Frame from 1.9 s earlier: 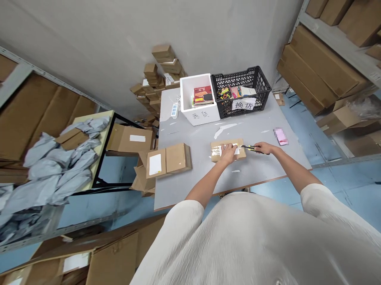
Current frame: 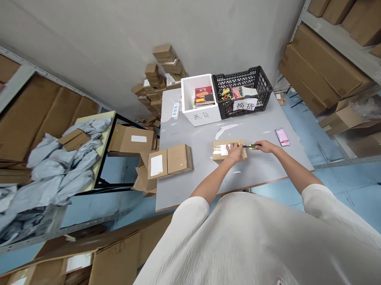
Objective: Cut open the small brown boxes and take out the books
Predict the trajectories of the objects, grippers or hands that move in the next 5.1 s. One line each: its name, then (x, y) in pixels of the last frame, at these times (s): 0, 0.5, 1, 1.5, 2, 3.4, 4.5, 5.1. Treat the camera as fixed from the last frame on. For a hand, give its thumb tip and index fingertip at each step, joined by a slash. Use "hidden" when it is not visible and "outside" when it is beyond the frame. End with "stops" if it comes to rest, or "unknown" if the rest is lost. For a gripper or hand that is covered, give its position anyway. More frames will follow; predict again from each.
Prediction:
black and yellow utility knife: (254, 146) (254, 147) (256, 151) (258, 146) (249, 142) (244, 143) (247, 148) (252, 150)
left hand: (242, 158)/(242, 148) (242, 157)/(242, 147) (237, 150)/(240, 140) (237, 150)/(239, 141) (237, 159)/(234, 148) (227, 161)/(232, 146) (233, 163)/(237, 153) (234, 161)/(237, 149)
right hand: (255, 147)/(255, 149) (254, 148)/(257, 150) (257, 154)/(253, 149) (259, 150)/(257, 144) (249, 146)/(248, 141) (240, 144)/(242, 143) (248, 148)/(247, 148) (253, 152)/(254, 153)

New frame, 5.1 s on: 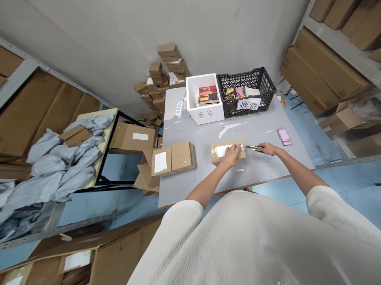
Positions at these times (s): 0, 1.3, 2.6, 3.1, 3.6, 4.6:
left hand: (238, 159)/(241, 146) (234, 149)/(235, 142) (230, 160)/(227, 151) (223, 159)/(220, 151) (219, 160)/(211, 148) (221, 170)/(223, 164)
right hand: (256, 150)/(258, 151) (255, 153)/(251, 148) (260, 153)/(262, 150) (255, 150)/(255, 147) (246, 147)/(244, 146) (237, 145)/(236, 139)

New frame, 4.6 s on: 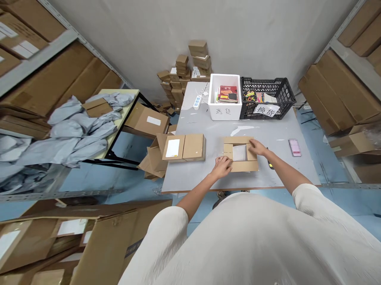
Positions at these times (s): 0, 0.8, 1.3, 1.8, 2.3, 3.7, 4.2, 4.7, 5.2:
small brown cardboard box: (240, 154) (239, 153) (241, 153) (241, 154) (242, 154) (240, 151) (238, 139) stops
small colorful book: hidden hidden hidden hidden (244, 153) (240, 144) (246, 165) (244, 168) (244, 167)
white foam wrapping sheet: (239, 153) (239, 153) (239, 153) (235, 154) (239, 155) (249, 148) (255, 166) (251, 165) (252, 164)
left hand: (230, 167)/(233, 162) (225, 167)/(224, 149) (230, 166)/(230, 142) (230, 166)/(230, 143) (231, 166)/(229, 143) (231, 164)/(228, 141) (232, 152)/(226, 135) (229, 149)/(224, 136) (228, 148)/(216, 137)
right hand: (249, 147)/(248, 141) (249, 150)/(248, 138) (264, 151)/(266, 139) (240, 153)/(236, 151) (240, 160)/(234, 158) (246, 140)/(242, 140) (247, 161)/(243, 162) (242, 167)/(238, 166) (249, 144)/(251, 135)

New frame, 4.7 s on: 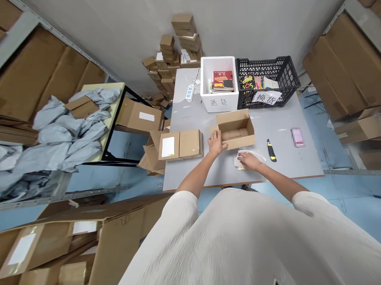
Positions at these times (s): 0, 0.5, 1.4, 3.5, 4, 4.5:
small brown cardboard box: (235, 131) (234, 130) (225, 116) stops
white foam wrapping sheet: (251, 159) (252, 158) (252, 158) (224, 113) (223, 118) (225, 119)
left hand: (227, 144)/(222, 130) (227, 143)/(213, 132) (218, 132)/(213, 122) (219, 123)/(214, 121) (219, 131)/(219, 121) (229, 138)/(232, 132)
right hand: (242, 161)/(238, 160) (249, 137)/(250, 127) (246, 131)/(248, 126) (235, 117)/(235, 118) (232, 121)/(230, 119) (246, 131)/(241, 129)

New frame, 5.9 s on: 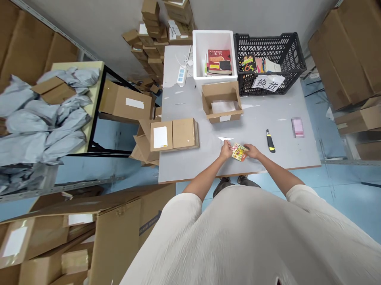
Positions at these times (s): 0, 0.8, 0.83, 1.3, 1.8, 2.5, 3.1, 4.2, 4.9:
small colorful book: (239, 152) (235, 128) (235, 127) (234, 129) (234, 132) (237, 130) (232, 134) (241, 117) (260, 77)
left hand: (233, 149)/(230, 144) (230, 130)/(227, 127) (229, 130)/(226, 126) (234, 123)/(233, 126) (232, 126)/(230, 128) (234, 130)/(231, 131) (231, 128)/(230, 133) (238, 128)/(236, 126) (256, 95)/(251, 89)
right hand: (242, 151)/(241, 148) (241, 128)/(242, 129) (241, 128)/(242, 128) (234, 131)/(236, 128) (239, 134)/(240, 128) (240, 133)/(243, 129) (238, 140)/(235, 136) (246, 129)/(248, 125) (264, 88)/(264, 88)

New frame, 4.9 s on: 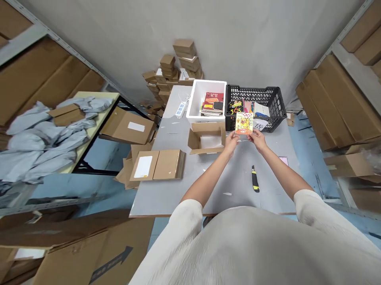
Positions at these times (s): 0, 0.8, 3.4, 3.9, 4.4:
small brown cardboard box: (208, 138) (208, 138) (157, 143) (91, 144) (82, 144)
small colorful book: (244, 123) (234, 109) stops
left hand: (240, 137)/(237, 131) (237, 135)/(235, 132) (142, 176)/(126, 160) (82, 179)/(53, 169) unknown
right hand: (247, 132)/(249, 131) (240, 129)/(241, 125) (174, 161)/(175, 147) (110, 160)/(127, 138) (145, 162)/(149, 153)

